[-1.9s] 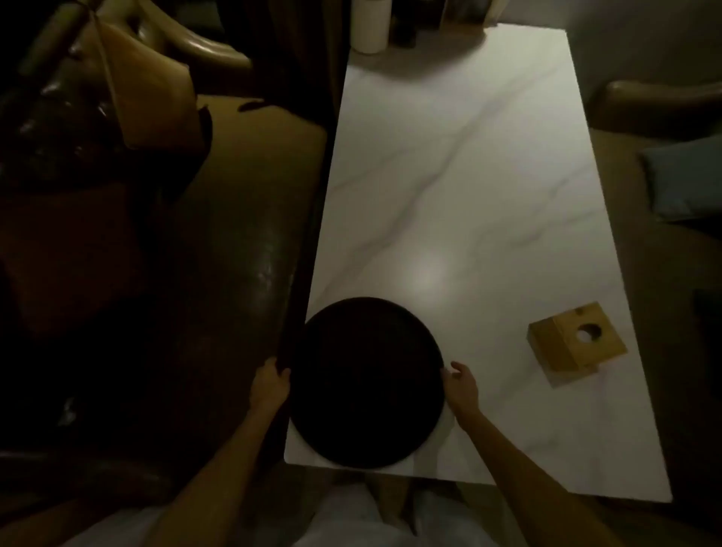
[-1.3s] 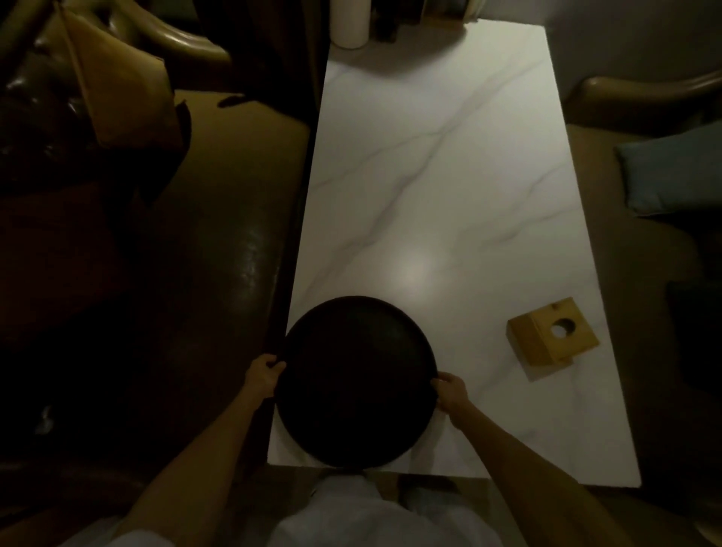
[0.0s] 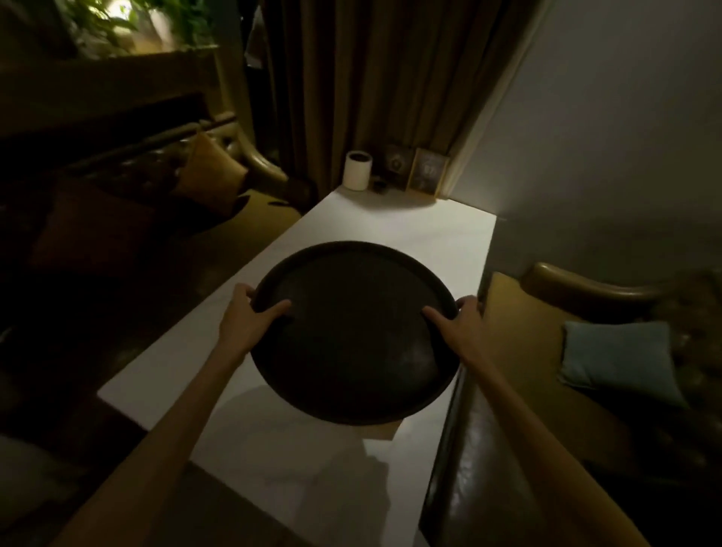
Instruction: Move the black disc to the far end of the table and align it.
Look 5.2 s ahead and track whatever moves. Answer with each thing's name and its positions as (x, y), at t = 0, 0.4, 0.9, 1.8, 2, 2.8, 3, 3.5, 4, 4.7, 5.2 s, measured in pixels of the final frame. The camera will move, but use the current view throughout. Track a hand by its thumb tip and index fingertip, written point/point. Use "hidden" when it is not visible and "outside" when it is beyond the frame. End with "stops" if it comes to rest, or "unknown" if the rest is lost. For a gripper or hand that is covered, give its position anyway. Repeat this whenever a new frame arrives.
round black tray (disc): (355, 333) (332, 330) (352, 298) (407, 259) (422, 242) (427, 249) (435, 251) (438, 232) (410, 231) stops
left hand: (291, 304)/(261, 298) (287, 320)/(236, 317) (317, 299)/(273, 306) (383, 242)/(352, 242) (403, 226)/(375, 226) (406, 225)/(381, 226) (416, 227)/(394, 229) (422, 212)/(404, 214) (397, 210)/(382, 213) (410, 222)/(398, 223) (403, 232)/(398, 233)
right hand: (425, 308)/(452, 306) (378, 291)/(395, 285) (392, 252)/(403, 245) (449, 225)/(460, 221) (463, 209)/(472, 206) (463, 217)/(474, 216) (468, 222)/(478, 222) (468, 206)/(477, 207) (437, 205)/(444, 207) (428, 223)/(431, 220) (433, 223)/(431, 224)

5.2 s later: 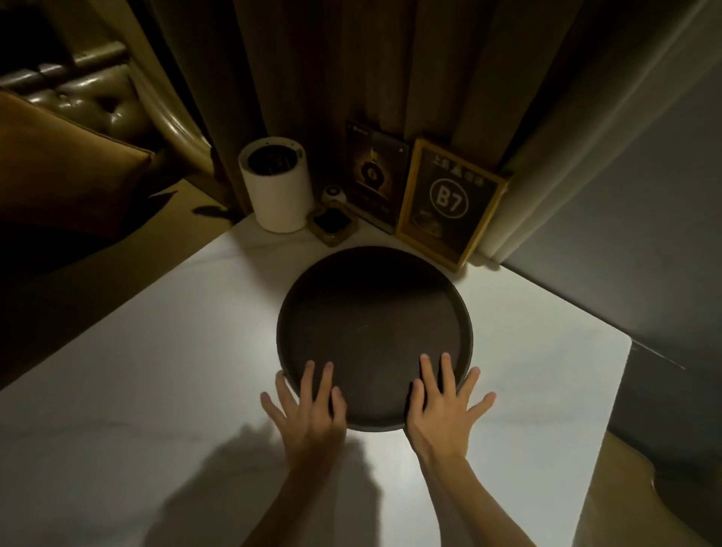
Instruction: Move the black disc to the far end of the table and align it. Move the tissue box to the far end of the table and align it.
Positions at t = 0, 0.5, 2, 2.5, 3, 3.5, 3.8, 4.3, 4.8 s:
round black tray (disc): (375, 338) (375, 326) (376, 323) (377, 319) (369, 314) stops
left hand: (329, 398)/(325, 384) (337, 384)/(326, 362) (370, 409)/(348, 368) (370, 410)/(348, 369) (357, 492)/(336, 464) outside unknown
right hand: (421, 382)/(426, 363) (422, 370)/(428, 345) (393, 401)/(405, 369) (397, 401)/(409, 370) (405, 407)/(416, 360) outside unknown

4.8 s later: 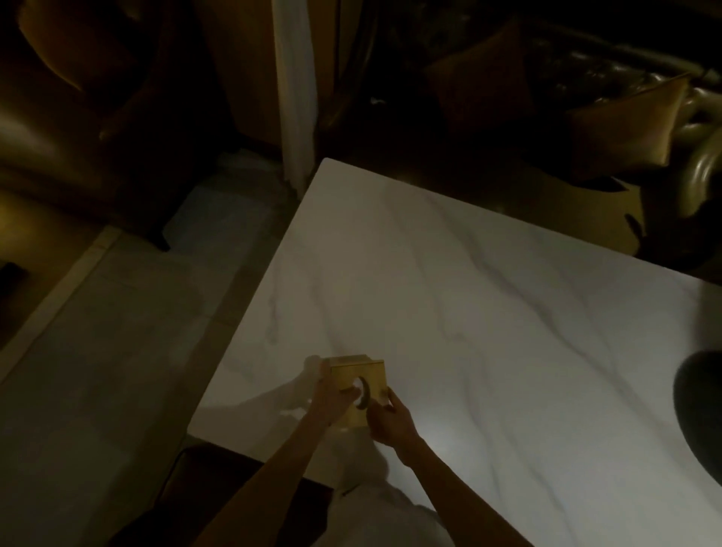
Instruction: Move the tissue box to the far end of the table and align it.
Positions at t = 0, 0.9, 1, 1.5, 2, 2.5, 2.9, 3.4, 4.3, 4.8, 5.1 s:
wooden tissue box: (358, 391) (577, 397) (613, 405) outside outside outside outside outside outside outside outside
left hand: (360, 389)/(339, 366) (588, 394)/(557, 387) (645, 404)/(589, 391) outside outside outside outside outside outside outside outside
right hand: (369, 403)/(380, 390) (641, 422)/(605, 405) (680, 429)/(643, 414) outside outside outside outside outside outside outside outside

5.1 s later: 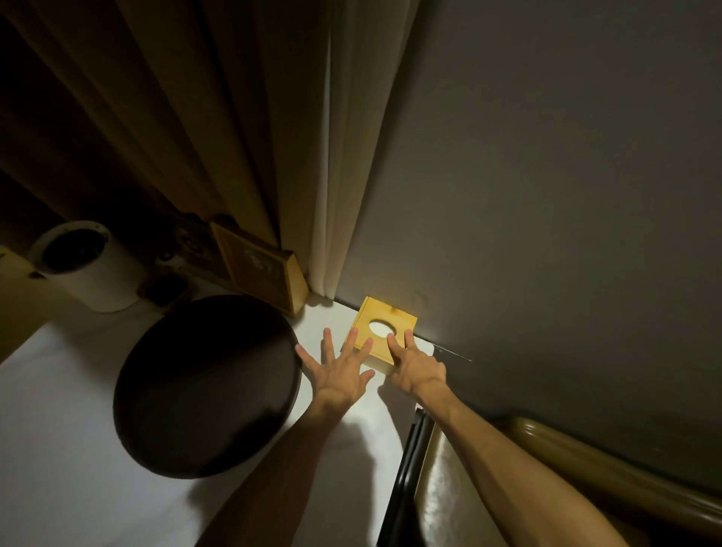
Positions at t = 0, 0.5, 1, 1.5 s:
left hand: (374, 367)/(368, 332) (375, 375)/(367, 337) (408, 353)/(377, 342) (395, 385)/(368, 373)
right hand: (395, 372)/(391, 333) (395, 375)/(389, 335) (395, 374)/(390, 334) (390, 356)/(387, 336)

